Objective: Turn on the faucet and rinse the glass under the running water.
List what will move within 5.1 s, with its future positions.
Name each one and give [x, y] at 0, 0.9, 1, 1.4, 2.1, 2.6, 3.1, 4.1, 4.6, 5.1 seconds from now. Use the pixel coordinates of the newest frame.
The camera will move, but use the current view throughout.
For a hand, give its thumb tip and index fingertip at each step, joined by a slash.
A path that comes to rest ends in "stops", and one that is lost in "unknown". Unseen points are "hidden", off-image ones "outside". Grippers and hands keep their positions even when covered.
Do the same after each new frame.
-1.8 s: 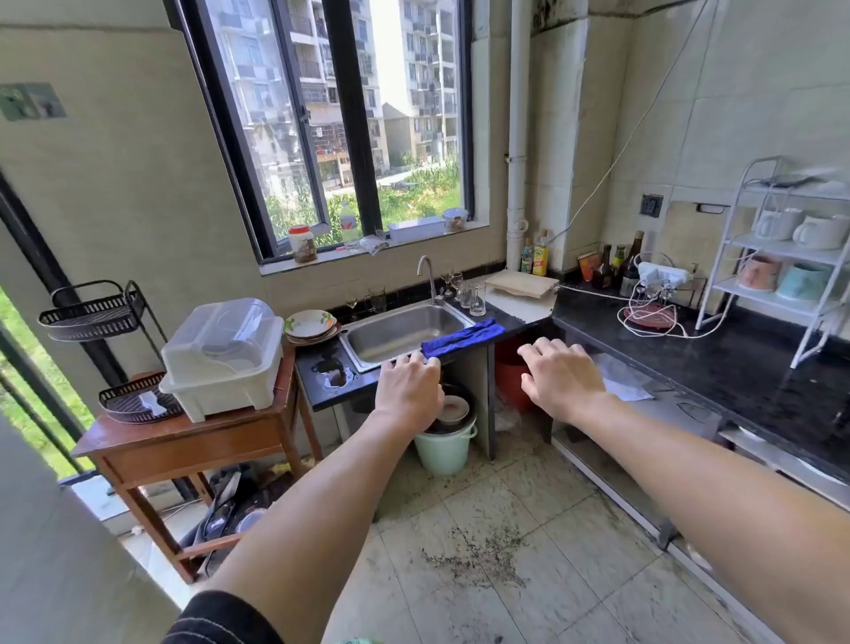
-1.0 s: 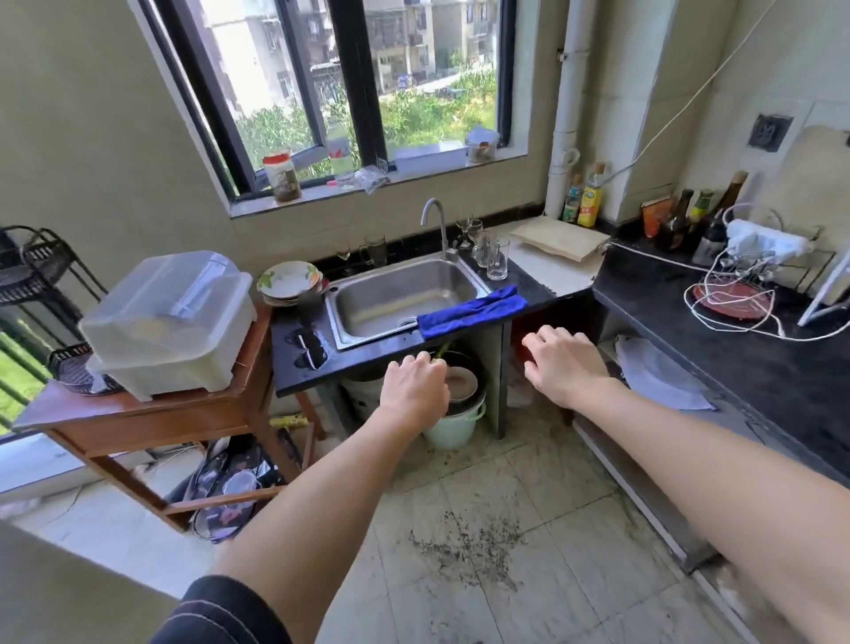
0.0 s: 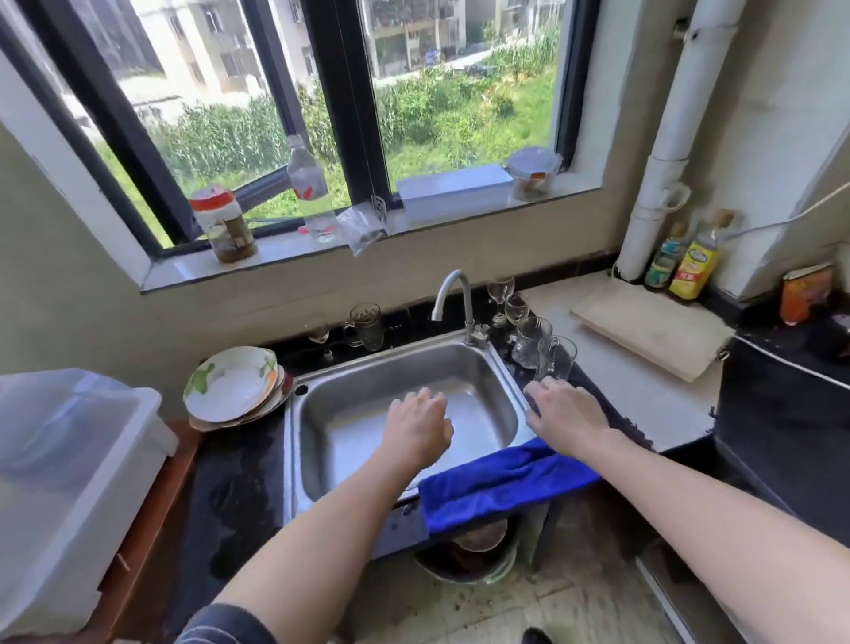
clear glass mug with handle: [368, 328] [368, 328] [368, 328] [368, 328] [368, 328] [369, 323] [369, 338] [440, 391] [437, 381] [436, 374]
left hand: [445, 415]/[438, 409] [438, 303]/[433, 318] [437, 305]/[433, 319] [437, 301]/[432, 321] [373, 353]/[369, 360] [314, 395]/[314, 398] [316, 390]/[319, 391] [414, 388]/[420, 387] [415, 372]/[415, 372] [408, 377]/[408, 373]
right hand: [529, 407]/[532, 397] [485, 319]/[481, 334] [484, 324]/[479, 342] [476, 340]/[479, 347] [445, 373]/[445, 382] [354, 331]/[378, 305] [348, 338]/[372, 316] [432, 373]/[439, 352] [428, 362]/[438, 342] [436, 367]/[430, 340]

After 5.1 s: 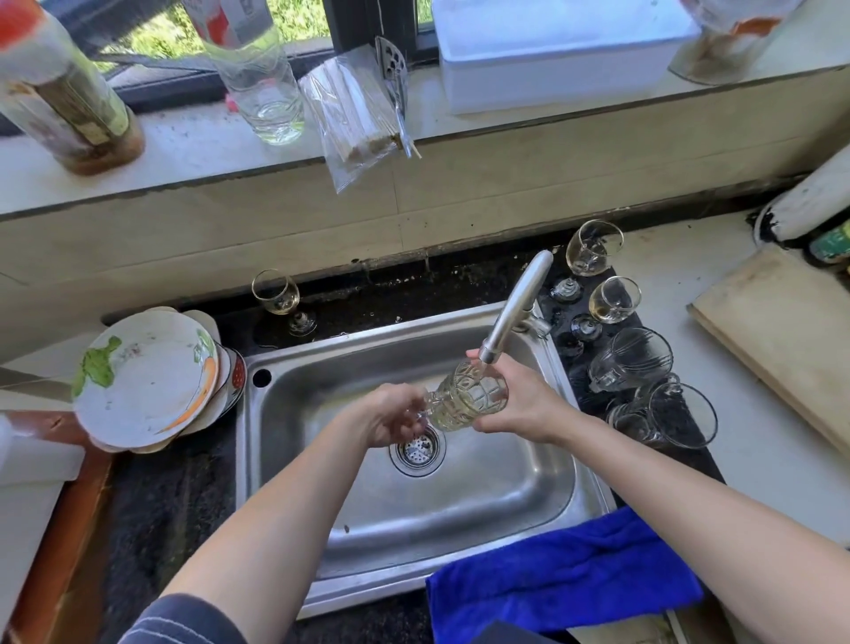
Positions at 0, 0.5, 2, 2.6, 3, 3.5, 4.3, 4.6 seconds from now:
clear glass mug with handle: [466, 397] [445, 375] [499, 378] [479, 428] [477, 418] [478, 361] [460, 368] [454, 380]
left hand: [422, 408]/[423, 409] [414, 392]/[405, 382] [472, 391]/[472, 406] [457, 390]/[443, 413] [453, 387]/[445, 404] [432, 379]/[443, 381] [419, 384]/[432, 378] [403, 390]/[415, 380]
right hand: [472, 422]/[466, 360] [480, 390]/[464, 365] [523, 372]/[517, 379] [510, 395]/[506, 398] [516, 377]/[493, 377] [497, 390]/[492, 391] [490, 406]/[451, 385] [504, 407]/[462, 393]

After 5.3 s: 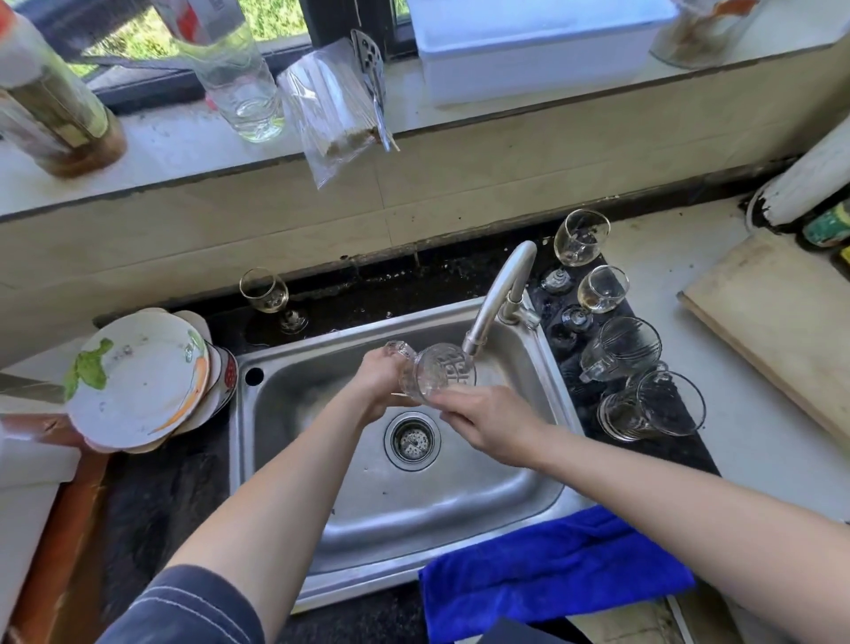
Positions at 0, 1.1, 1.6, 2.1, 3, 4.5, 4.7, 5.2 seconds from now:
clear glass mug with handle: [438, 373] [432, 374] [436, 382] [448, 377] [456, 368] [452, 362] [451, 371] [457, 371]
left hand: [412, 365]/[420, 364] [425, 356]/[435, 366] [428, 366]/[433, 378] [432, 346]/[430, 355] [424, 355]/[427, 363] [435, 392]/[434, 403] [438, 390]/[433, 408] [414, 359]/[416, 388]
right hand: [446, 416]/[426, 404] [470, 402]/[441, 384] [462, 410]/[429, 381] [456, 373]/[474, 389] [453, 347]/[467, 343] [488, 333]/[476, 361] [476, 340]/[469, 368] [450, 366]/[458, 361]

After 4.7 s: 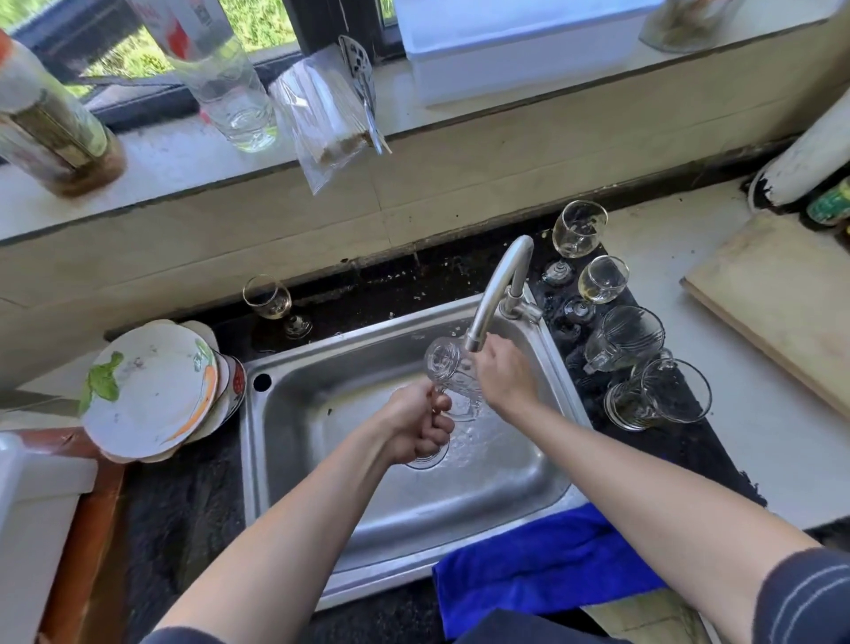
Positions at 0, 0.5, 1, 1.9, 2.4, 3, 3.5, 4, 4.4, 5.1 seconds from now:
clear glass mug with handle: [454, 369] [455, 369] [463, 354] [497, 384] [502, 362] [508, 386] [492, 363] [492, 384] [479, 489] hidden
left hand: [442, 389]/[438, 407] [417, 359]/[420, 388] [439, 344]/[435, 367] [471, 348]/[479, 351] [469, 354]/[471, 338] [469, 354]/[464, 357] [447, 347]/[444, 345] [405, 367]/[405, 361] [402, 398]/[405, 398] outside
right hand: [478, 337]/[472, 366] [452, 365]/[461, 359] [456, 378]/[464, 344] [496, 436]/[497, 374] [495, 405]/[492, 366] [494, 386]/[495, 379] [479, 398]/[480, 347] [468, 402]/[479, 351] [480, 448]/[515, 402] outside

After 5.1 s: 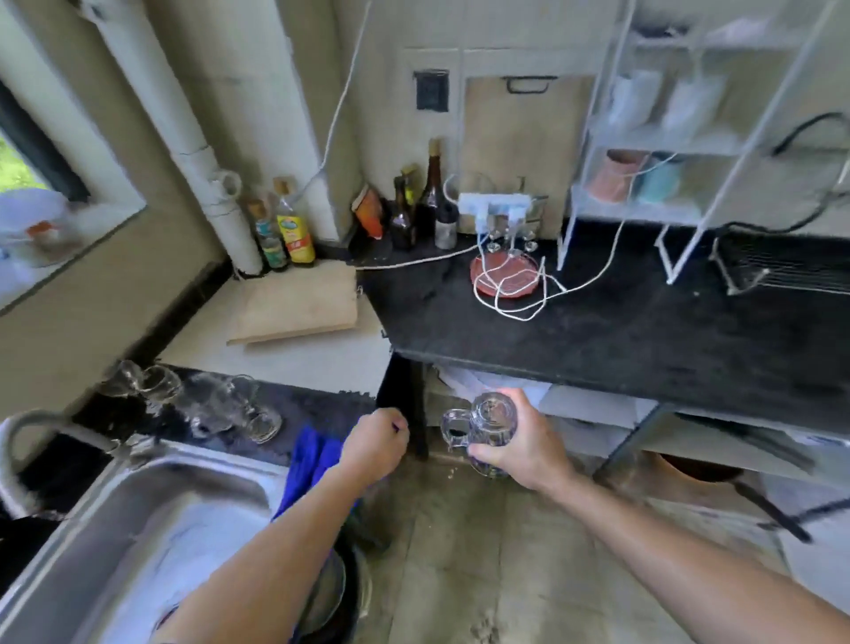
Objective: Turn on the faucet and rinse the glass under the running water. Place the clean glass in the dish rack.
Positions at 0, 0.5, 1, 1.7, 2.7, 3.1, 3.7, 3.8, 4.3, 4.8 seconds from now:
clear glass mug with handle: [490, 430] [831, 339] outside outside outside outside hidden hidden hidden hidden
left hand: [401, 427]/[403, 441] [646, 356]/[647, 365] [820, 270]/[817, 277] outside outside outside [565, 391]/[553, 395] [524, 417]/[513, 422] [284, 563]/[281, 566] outside
right hand: [467, 452]/[488, 400] [731, 387]/[765, 363] outside outside outside [847, 292]/[838, 289] [608, 359]/[595, 356] [567, 373]/[554, 370] [341, 459]/[330, 459] [138, 574]/[133, 572]

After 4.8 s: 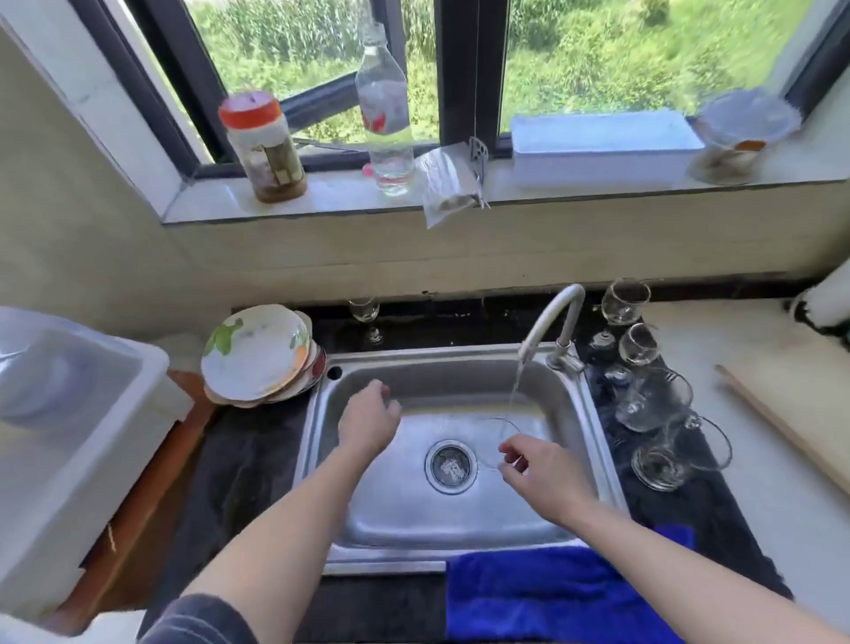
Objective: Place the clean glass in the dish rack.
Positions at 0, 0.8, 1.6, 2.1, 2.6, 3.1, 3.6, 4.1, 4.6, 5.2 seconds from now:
small stemmed wine glass: [367, 316] [403, 315] [501, 406] [495, 401] [486, 396] [491, 401] [495, 395] [487, 380] [496, 391] [498, 378]
left hand: [391, 403]/[384, 395] [415, 327]/[402, 311] [503, 432]/[500, 402] [487, 412]/[483, 406] [460, 406]/[460, 408] [464, 417]/[469, 415] [465, 412]/[463, 414] [447, 365]/[440, 379] [477, 380]/[484, 388] [475, 370]/[487, 379]
right hand: [500, 463]/[496, 452] [484, 424]/[484, 417] [525, 392]/[525, 400] [529, 390]/[529, 399] [511, 389]/[516, 398] [523, 393]/[523, 399] [526, 392]/[525, 399] [528, 389]/[514, 384] [519, 401]/[511, 403] [518, 393]/[487, 376]

